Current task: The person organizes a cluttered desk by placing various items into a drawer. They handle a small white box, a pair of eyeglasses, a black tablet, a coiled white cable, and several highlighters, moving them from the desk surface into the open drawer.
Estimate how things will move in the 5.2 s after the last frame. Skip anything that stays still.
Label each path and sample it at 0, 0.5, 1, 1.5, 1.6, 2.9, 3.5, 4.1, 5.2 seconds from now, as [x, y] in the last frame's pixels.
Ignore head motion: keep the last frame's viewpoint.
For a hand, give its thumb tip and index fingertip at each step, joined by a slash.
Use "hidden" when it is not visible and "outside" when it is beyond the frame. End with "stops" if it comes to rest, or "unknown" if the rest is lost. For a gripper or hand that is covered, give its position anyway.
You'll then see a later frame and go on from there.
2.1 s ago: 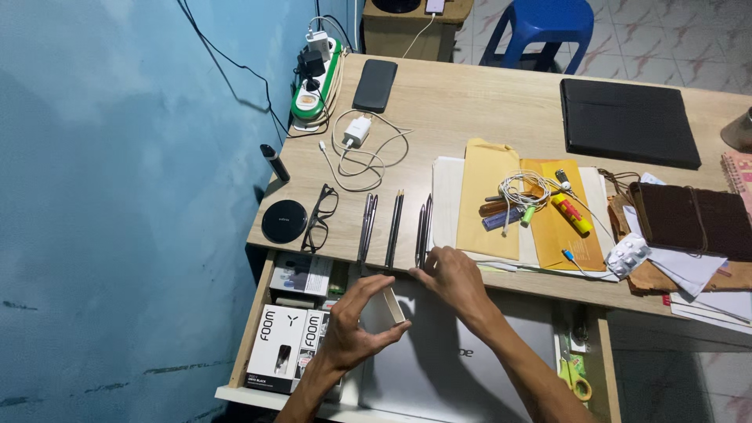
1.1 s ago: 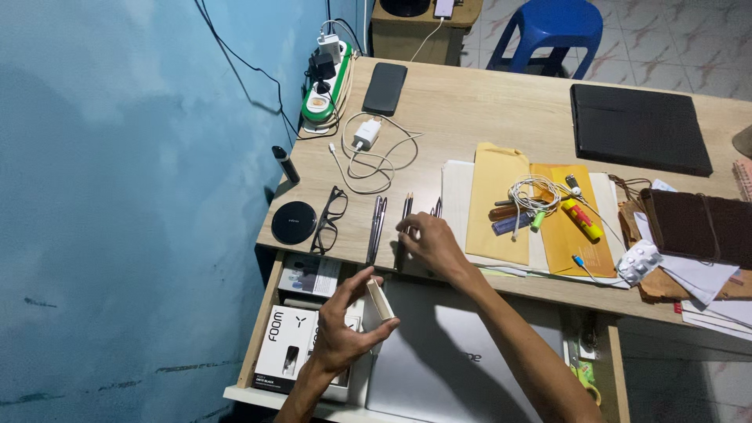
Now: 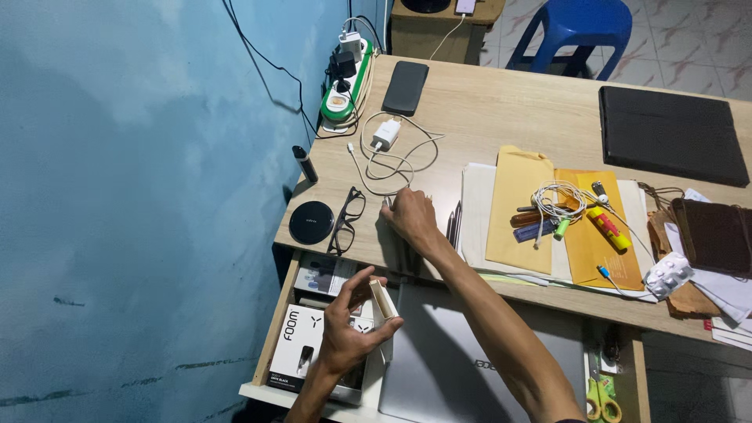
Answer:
slim white stylus box: [383, 310] [389, 311] [393, 307] [398, 307] [398, 307] [414, 313] [413, 311] [410, 310] [409, 324]
silver-gray pen: [388, 211] [420, 205] [390, 215] [376, 227] stops
dark wooden pencil: [426, 238] [426, 238] [426, 238] [426, 238] [426, 238] [426, 238] [426, 238] [427, 221] [445, 263]
left hand: [399, 324]/[373, 271] [407, 320]/[372, 261] [411, 321]/[378, 262] [419, 319]/[386, 259] [418, 319]/[386, 260] [430, 323]/[398, 256] [427, 321]/[396, 256] [424, 325]/[395, 259] [430, 328]/[398, 261]
right hand: [385, 210]/[397, 215] [429, 184]/[427, 191] [384, 203]/[399, 211] [427, 204]/[439, 213] [428, 203]/[440, 213] [434, 216]/[435, 214] [433, 219]/[437, 219] [419, 213]/[432, 217] [428, 272]/[430, 271]

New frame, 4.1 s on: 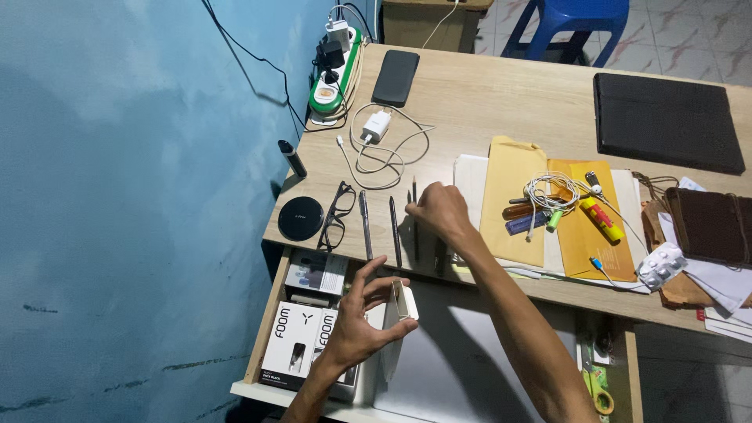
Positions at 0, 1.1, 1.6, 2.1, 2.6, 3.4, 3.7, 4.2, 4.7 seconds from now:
slim white stylus box: [399, 309] [399, 324] [395, 318] [387, 311] [391, 313] stops
silver-gray pen: [365, 226] [365, 226] [365, 226] [366, 220] [386, 212] [413, 281] [412, 284] hidden hidden
dark wooden pencil: [415, 219] [435, 271] hidden hidden hidden hidden hidden hidden hidden
left hand: [414, 325]/[384, 257] [420, 328]/[387, 260] [415, 329]/[381, 261] [400, 328]/[365, 263] [406, 330]/[370, 263] [413, 331]/[377, 263] stops
right hand: [409, 209]/[423, 212] [417, 271]/[419, 269] [419, 249]/[412, 246] [359, 226]/[377, 224] [385, 213]/[390, 214] [412, 293]/[415, 284] [409, 302]/[414, 288] [414, 273]/[421, 273] [408, 297]/[402, 285]

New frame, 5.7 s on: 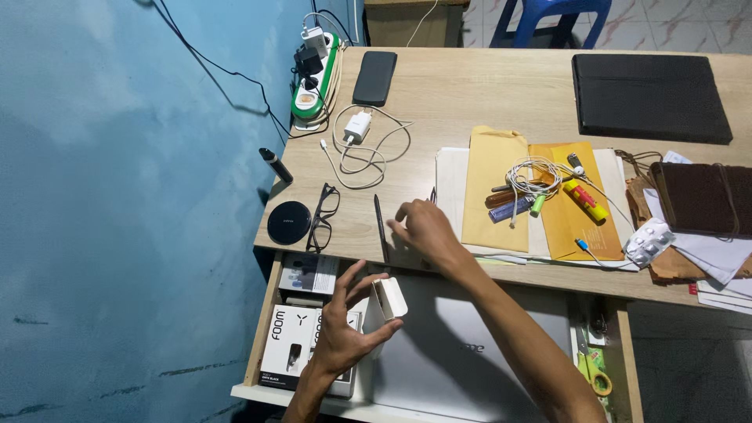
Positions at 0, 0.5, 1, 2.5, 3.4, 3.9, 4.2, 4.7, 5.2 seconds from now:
short black stylus pen: [381, 227] [379, 218] [396, 261] hidden hidden hidden hidden hidden hidden
long black pen: [434, 196] [434, 196] hidden [424, 231] [413, 226] [396, 279] [386, 312] hidden hidden
right hand: [390, 224]/[401, 220] [379, 225]/[388, 223] [397, 275]/[393, 269] [419, 221]/[437, 229] [416, 226]/[418, 233] [395, 280]/[397, 279] [390, 295]/[389, 286] [419, 235]/[432, 232] [411, 247]/[413, 248]

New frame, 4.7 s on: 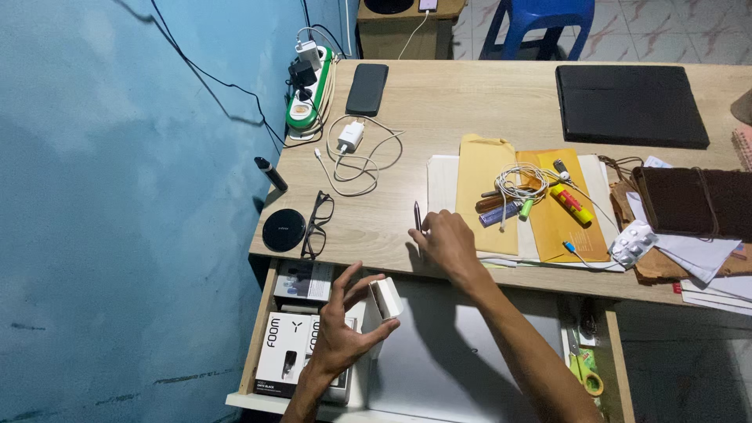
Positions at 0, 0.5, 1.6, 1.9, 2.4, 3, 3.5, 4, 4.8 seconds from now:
slim white stylus box: [381, 303] [381, 300] [379, 305] [387, 300] [422, 309] [436, 313] [443, 318] stops
short dark pen: [418, 228] [405, 239] hidden hidden hidden hidden hidden hidden hidden
left hand: [396, 324]/[361, 262] [395, 323]/[359, 259] [400, 327]/[362, 261] [407, 325]/[368, 261] [449, 341]/[422, 278] [446, 317]/[435, 289] [454, 329]/[442, 285] [462, 337]/[445, 290] [460, 335]/[443, 282]
right hand: [413, 237]/[426, 234] [405, 248]/[408, 249] [391, 303]/[387, 290] [413, 277]/[407, 274] [441, 294]/[437, 301] [456, 305]/[454, 310] [460, 310]/[457, 306] [460, 314]/[455, 309] [457, 324]/[449, 304]

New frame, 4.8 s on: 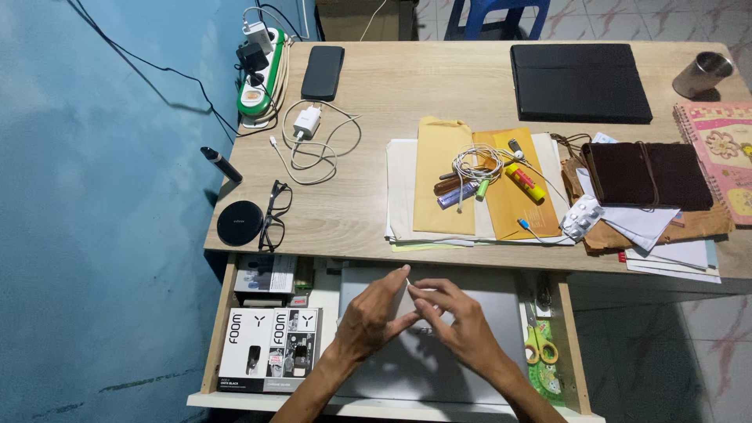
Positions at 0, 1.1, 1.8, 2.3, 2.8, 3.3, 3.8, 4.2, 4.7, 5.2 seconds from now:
slim white stylus box: [405, 303] [331, 333] [330, 341] [328, 346] [330, 346] [334, 352] [330, 350] stops
round black disc device: [240, 223] [240, 223] [240, 223] [240, 223] [240, 223] [240, 223] [240, 223] [240, 223] [244, 219] [224, 225]
left hand: [422, 319]/[402, 268] [332, 287]/[334, 271] [346, 323]/[336, 286] [331, 319]/[320, 281] [314, 322]/[308, 311] [347, 326]/[341, 295] [346, 305]/[338, 290] [372, 275]/[372, 260] [253, 229]/[249, 198] [242, 248]/[213, 199]
right hand: [418, 308]/[410, 289] [348, 362]/[352, 360] [341, 361]/[353, 369] [354, 353]/[361, 354] [335, 341]/[345, 290] [398, 338]/[398, 314] [426, 328]/[422, 304] [467, 261]/[463, 244] [411, 252]/[405, 235] [339, 265]/[331, 252]

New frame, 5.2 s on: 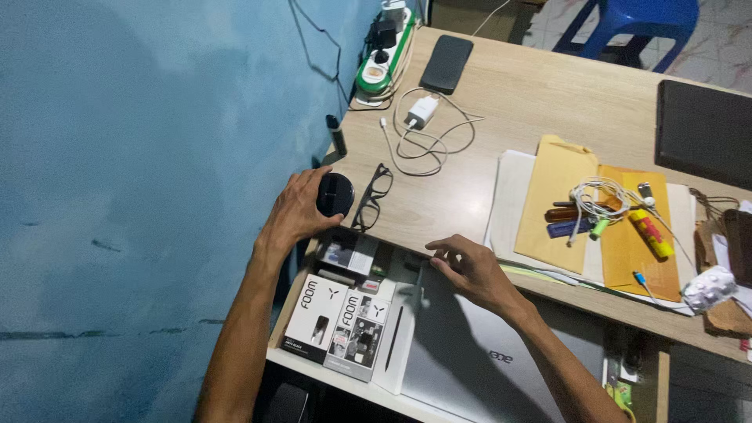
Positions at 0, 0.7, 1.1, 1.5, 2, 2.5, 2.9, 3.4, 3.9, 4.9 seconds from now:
round black disc device: [333, 195] [341, 265] [348, 252] stops
black-framed eyeglasses: [372, 199] [372, 199] [372, 199] [374, 202] [368, 234] [347, 326] [349, 321] [330, 313] stops
left hand: [340, 221]/[326, 166] [350, 292]/[339, 257] [353, 278]/[346, 250] [362, 208]/[357, 206] [354, 244]/[355, 238] [331, 323]/[335, 315] [332, 316]/[337, 309] [436, 308]/[436, 298] outside/[506, 415] [492, 339]/[497, 317]
right hand: [434, 266]/[428, 251] [376, 325]/[371, 302] [385, 315]/[382, 295] [403, 277]/[399, 265] [433, 276]/[429, 265] [403, 294]/[400, 281] [398, 314]/[392, 299] [459, 338]/[461, 332] outside/[530, 410] [517, 417]/[521, 390]

